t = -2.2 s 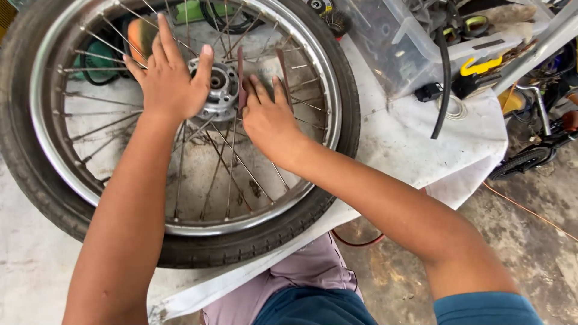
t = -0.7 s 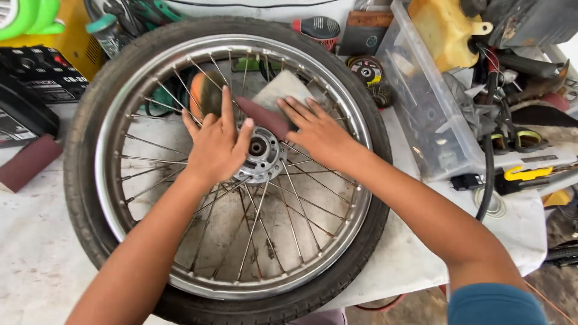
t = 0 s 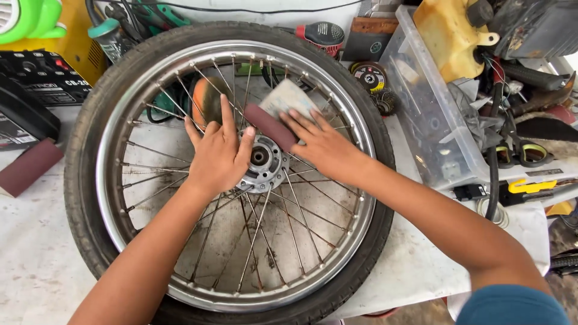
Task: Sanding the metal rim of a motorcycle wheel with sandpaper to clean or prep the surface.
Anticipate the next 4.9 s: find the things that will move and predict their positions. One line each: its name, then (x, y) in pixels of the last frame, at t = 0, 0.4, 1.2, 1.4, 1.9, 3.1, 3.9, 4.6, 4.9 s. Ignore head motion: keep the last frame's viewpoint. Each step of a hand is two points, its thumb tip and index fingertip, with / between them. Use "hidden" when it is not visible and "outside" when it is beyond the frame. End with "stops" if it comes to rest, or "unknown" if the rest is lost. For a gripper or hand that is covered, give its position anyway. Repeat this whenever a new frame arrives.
maroon sandpaper sheet with pale backing: (283, 112) (291, 118) (296, 117) (304, 127) (311, 114) (295, 102) (304, 110) (298, 107) (305, 80)
left hand: (250, 130)/(222, 97) (250, 128)/(219, 96) (246, 124)/(212, 94) (247, 125)/(213, 94) (251, 126)/(216, 95) (244, 120)/(213, 92) (231, 113)/(207, 92) (222, 109)/(199, 89) (233, 106)/(214, 75)
right hand: (316, 155)/(300, 149) (323, 158)/(296, 151) (300, 149)/(290, 146) (317, 154)/(290, 140) (312, 152)/(278, 137) (312, 149)/(269, 134) (300, 144)/(263, 131) (301, 137)/(263, 136) (300, 120)/(271, 124)

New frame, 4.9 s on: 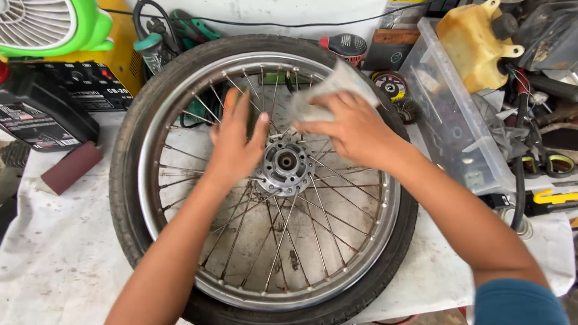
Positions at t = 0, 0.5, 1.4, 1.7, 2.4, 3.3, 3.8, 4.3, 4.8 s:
maroon sandpaper sheet with pale backing: (334, 92) (296, 106) (254, 123) (261, 113) (266, 114) (264, 109) (245, 121) (259, 113) (237, 142)
left hand: (269, 115)/(250, 87) (279, 144)/(286, 137) (253, 167)/(269, 143) (255, 152)/(280, 132) (248, 148)/(280, 138) (256, 142)/(280, 131) (246, 161)/(270, 143) (252, 152)/(278, 133) (243, 178)/(263, 155)
right hand: (329, 129)/(301, 132) (301, 141)/(294, 142) (305, 119)/(296, 112) (306, 106)/(301, 102) (316, 99)/(302, 98) (313, 98)/(301, 95) (312, 100)/(300, 98) stops

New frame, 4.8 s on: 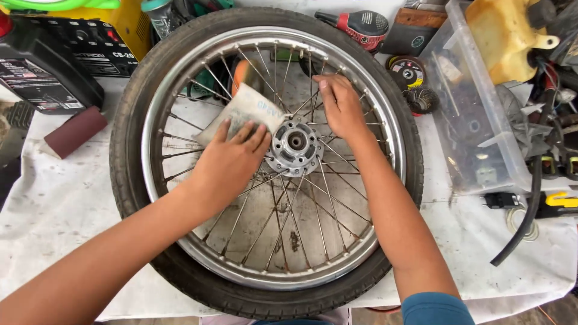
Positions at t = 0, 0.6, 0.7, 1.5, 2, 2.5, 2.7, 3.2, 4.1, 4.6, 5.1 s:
maroon sandpaper sheet with pale backing: (244, 117) (244, 150) (243, 149) (246, 154) (209, 141) (274, 125) (274, 109) (270, 158) (302, 109) (260, 125) (298, 135)
left hand: (247, 156)/(270, 134) (277, 180)/(272, 147) (284, 179)/(272, 150) (265, 199)/(288, 168) (208, 186)/(240, 145) (287, 172)/(294, 133) (316, 174)/(289, 119) (319, 225)/(291, 165) (340, 187)/(304, 149) (308, 212)/(282, 137) (326, 213)/(318, 152)
right hand: (322, 81)/(312, 77) (320, 81)/(311, 76) (320, 81)/(311, 76) (321, 83)/(311, 77) (328, 83)/(321, 72) (377, 127)/(370, 97) (400, 124)/(380, 109) (406, 125)/(376, 113) (418, 128)/(385, 117) stops

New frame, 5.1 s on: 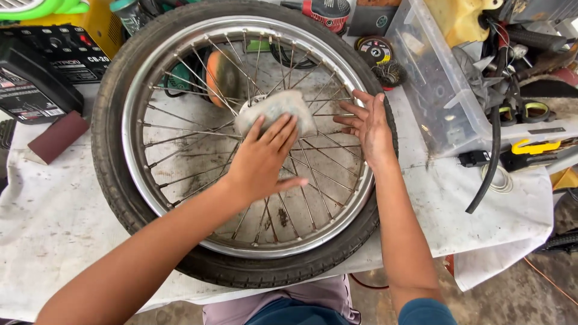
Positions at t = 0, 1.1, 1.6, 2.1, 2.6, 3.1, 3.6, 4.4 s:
maroon sandpaper sheet with pale backing: (274, 115) (298, 155) (312, 151) (308, 137) (308, 167) (329, 179) (349, 149) (326, 159)
left hand: (309, 185)/(296, 130) (306, 188)/(320, 186) (298, 132)/(301, 124) (291, 104)/(291, 73) (216, 154)/(216, 118) (207, 165)/(206, 136) (209, 170)/(209, 142) (209, 173)/(208, 144)
right hand: (385, 95)/(354, 92) (322, 165)/(320, 121) (307, 149)/(332, 112) (303, 176)/(294, 134) (309, 197)/(298, 164) (320, 212)/(317, 177) (336, 177)/(329, 165) (313, 184)/(316, 168)

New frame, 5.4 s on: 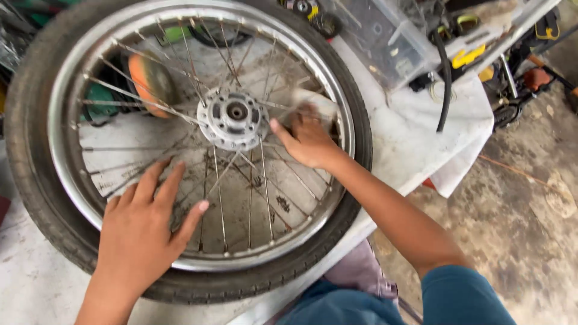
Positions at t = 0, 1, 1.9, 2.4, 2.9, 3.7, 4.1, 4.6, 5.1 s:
maroon sandpaper sheet with pale backing: (312, 108) (321, 115) (287, 136) (292, 125) (312, 127) (313, 179) (296, 179) (290, 174) (285, 162)
left hand: (203, 206)/(179, 164) (204, 208)/(184, 166) (199, 195)/(175, 156) (198, 191)/(174, 152) (197, 195)/(173, 157) (196, 192)/(178, 160) (197, 197)/(182, 164) (199, 196)/(184, 166) (202, 191)/(187, 166)
right hand: (269, 125)/(286, 109) (285, 123)/(281, 123) (290, 152)/(283, 146) (288, 164)/(280, 137) (335, 155)/(311, 131) (336, 204)/(317, 191) (285, 178)/(301, 193) (264, 215)/(268, 153) (253, 207)/(270, 165)

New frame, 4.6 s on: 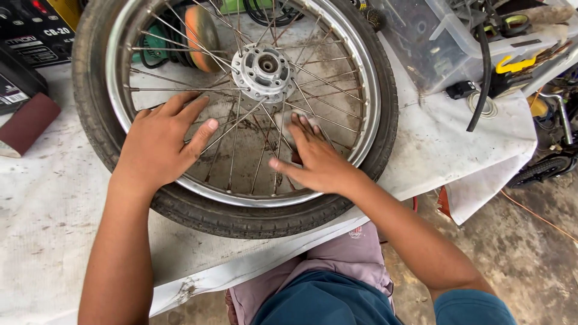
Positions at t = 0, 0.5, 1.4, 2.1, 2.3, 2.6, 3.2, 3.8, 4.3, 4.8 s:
maroon sandpaper sheet with pale backing: (304, 131) (301, 119) (306, 124) (305, 111) (315, 132) (316, 132) (336, 127) (334, 124) (306, 131) (295, 126)
left hand: (214, 125)/(208, 99) (217, 121)/(211, 102) (213, 125)/(192, 78) (214, 128)/(192, 77) (217, 129)/(196, 79) (215, 129)/(194, 80) stops
right hand: (270, 160)/(288, 111) (261, 149)/(288, 126) (253, 159)/(288, 116) (265, 128)/(297, 111) (267, 141)/(302, 118) (263, 143)/(300, 118) (283, 121)/(310, 112) (275, 130)/(309, 111) (265, 132)/(294, 110) (267, 148)/(275, 119)

